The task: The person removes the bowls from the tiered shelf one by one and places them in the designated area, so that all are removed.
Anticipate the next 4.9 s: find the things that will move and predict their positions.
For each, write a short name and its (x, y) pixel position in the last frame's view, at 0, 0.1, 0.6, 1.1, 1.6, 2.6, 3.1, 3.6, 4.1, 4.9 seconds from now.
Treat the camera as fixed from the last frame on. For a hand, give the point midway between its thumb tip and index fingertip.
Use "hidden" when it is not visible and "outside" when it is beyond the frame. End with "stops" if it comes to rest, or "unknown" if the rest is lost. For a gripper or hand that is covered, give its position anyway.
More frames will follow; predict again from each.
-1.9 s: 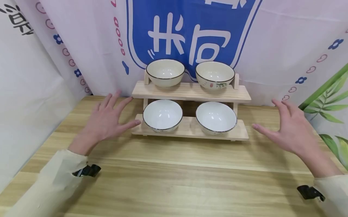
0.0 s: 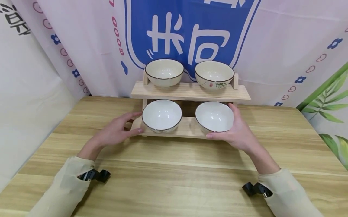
white bowl with dark rim: (214, 118) (215, 118) (214, 118) (213, 120) (213, 122) (200, 139) (190, 148) (182, 154) (178, 156) (172, 158)
right hand: (214, 117) (214, 117) (213, 116) (212, 118) (212, 120) (199, 137) (190, 146) (182, 151) (178, 153) (173, 154)

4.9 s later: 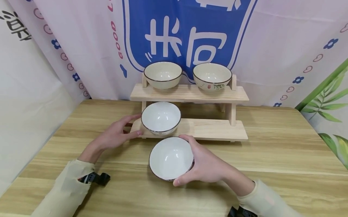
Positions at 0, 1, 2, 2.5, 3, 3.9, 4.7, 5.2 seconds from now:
right hand: (172, 156) (167, 157) (191, 127) (212, 97) (215, 81) (210, 74) (210, 74) (211, 78)

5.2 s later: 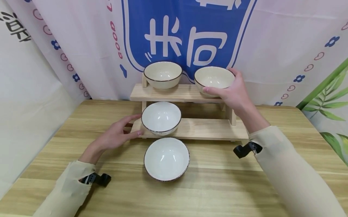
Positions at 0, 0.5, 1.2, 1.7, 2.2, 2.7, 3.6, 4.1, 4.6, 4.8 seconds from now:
cream bowl with brown rim and floral print: (215, 81) (218, 87) (223, 102) (222, 124) (218, 143) (217, 152) (216, 159) (214, 160) stops
right hand: (212, 78) (216, 84) (221, 99) (220, 122) (217, 141) (217, 150) (217, 156) (213, 159) stops

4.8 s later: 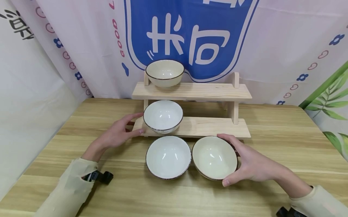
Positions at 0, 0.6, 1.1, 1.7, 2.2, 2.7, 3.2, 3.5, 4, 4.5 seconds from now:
right hand: (215, 156) (207, 135) (190, 118) (178, 116) (174, 114) (168, 114) (164, 116) (161, 116) stops

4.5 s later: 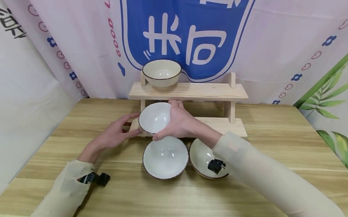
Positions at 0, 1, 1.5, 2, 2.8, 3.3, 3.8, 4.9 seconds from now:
white bowl with dark rim: (157, 119) (169, 121) (179, 121) (202, 119) (244, 133) (261, 149) (259, 158) (255, 160)
right hand: (157, 117) (169, 118) (178, 118) (199, 115) (242, 132) (259, 147) (258, 155) (256, 151)

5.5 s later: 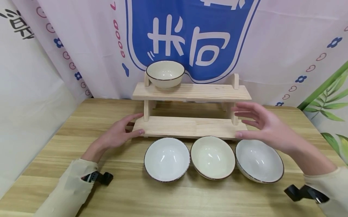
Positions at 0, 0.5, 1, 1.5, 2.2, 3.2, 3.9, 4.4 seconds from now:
cream bowl with brown rim: (165, 74) (165, 74) (165, 74) (165, 74) (165, 74) (165, 74) (173, 78) (187, 82)
right hand: (231, 119) (207, 97) (189, 87) (177, 78) (169, 73) (165, 71) (172, 75) (187, 79)

